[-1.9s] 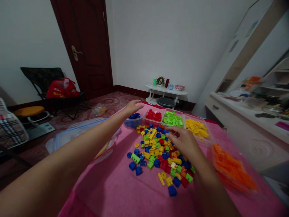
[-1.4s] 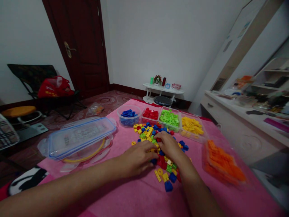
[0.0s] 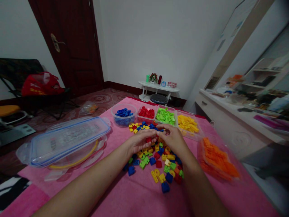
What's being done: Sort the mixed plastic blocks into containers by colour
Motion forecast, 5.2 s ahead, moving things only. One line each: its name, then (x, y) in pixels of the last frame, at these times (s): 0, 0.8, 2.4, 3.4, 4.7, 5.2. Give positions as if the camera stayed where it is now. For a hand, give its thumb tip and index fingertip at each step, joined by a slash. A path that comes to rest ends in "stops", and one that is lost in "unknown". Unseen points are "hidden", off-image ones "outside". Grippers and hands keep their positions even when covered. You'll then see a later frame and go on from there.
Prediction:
left hand: (155, 132)/(156, 132) (157, 142)/(157, 140) (152, 127)/(158, 132) unknown
right hand: (157, 131)/(156, 127) (160, 135)/(159, 132) (162, 131)/(161, 127) (177, 121)/(174, 121) (164, 139)/(162, 137) (175, 124)/(177, 120)

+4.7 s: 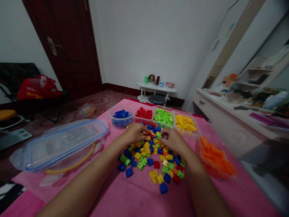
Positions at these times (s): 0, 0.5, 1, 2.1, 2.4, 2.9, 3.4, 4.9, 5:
handful of yellow blocks: hidden hidden hidden (154, 129) (158, 125) (159, 136) (184, 121) hidden hidden
right hand: (162, 139)/(160, 138) (172, 124)/(174, 119) (163, 143)/(162, 140) unknown

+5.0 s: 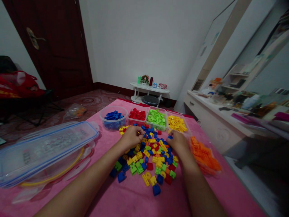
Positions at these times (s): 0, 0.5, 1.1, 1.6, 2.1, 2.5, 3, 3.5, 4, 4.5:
handful of blue blocks: (138, 133) (141, 142) (115, 114) hidden hidden hidden hidden hidden hidden hidden
left hand: (141, 137)/(144, 137) (146, 129)/(149, 134) (122, 101)/(122, 102) (144, 129)/(143, 126) (146, 130)/(146, 129) (147, 130)/(145, 129) (151, 132)/(149, 132) (149, 131)/(146, 136) (143, 133)/(145, 132) (128, 120)/(131, 122)
right hand: (170, 138)/(169, 136) (148, 131)/(149, 126) (170, 122)/(168, 122) (158, 137)/(159, 130) (155, 135)/(153, 136) (156, 134)/(154, 136) (154, 137)/(152, 130) (153, 142)/(148, 136) (159, 141)/(156, 137) (109, 182)/(109, 164)

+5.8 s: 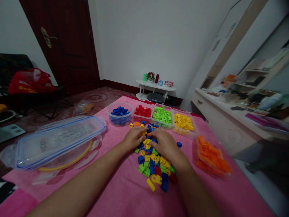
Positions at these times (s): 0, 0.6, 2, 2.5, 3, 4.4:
pile of mixed plastic blocks: (154, 157) (158, 155) (158, 155) (158, 155) (158, 155) (148, 146)
handful of yellow blocks: hidden (151, 136) (154, 134) (184, 118) hidden hidden
left hand: (145, 136)/(150, 128) (142, 122)/(146, 122) (152, 131)/(153, 122) (154, 144)/(156, 140) (154, 143)/(156, 140) (146, 127)/(151, 126)
right hand: (151, 142)/(149, 136) (152, 138)/(152, 138) (148, 141)/(142, 135) (182, 119)/(181, 115) (175, 118)/(174, 114) (143, 165)/(150, 143)

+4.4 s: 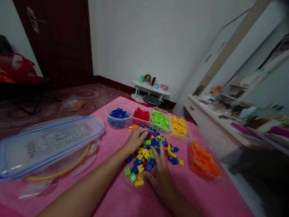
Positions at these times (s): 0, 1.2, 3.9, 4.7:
left hand: (148, 132)/(152, 131) (142, 149)/(147, 145) unknown
right hand: (144, 170)/(151, 148) (168, 147)/(162, 140) (146, 140)/(146, 139) (185, 125)/(183, 124)

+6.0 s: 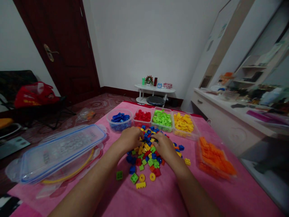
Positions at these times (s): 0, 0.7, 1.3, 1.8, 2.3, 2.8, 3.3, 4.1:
handful of yellow blocks: hidden (148, 147) (153, 135) (154, 136) (180, 119) hidden hidden hidden
left hand: (140, 143)/(143, 139) (139, 146)/(142, 144) (151, 135)/(154, 132) (149, 135)/(152, 133) (144, 130)/(147, 128) (132, 134)/(136, 132) (135, 143)/(135, 142) (140, 142)/(139, 138)
right hand: (155, 142)/(151, 138) (149, 148)/(148, 145) (152, 135)/(151, 133) (158, 132)/(152, 129) (180, 111)/(180, 113) (161, 129)/(161, 128) (162, 140)/(160, 137) (166, 139)/(164, 139)

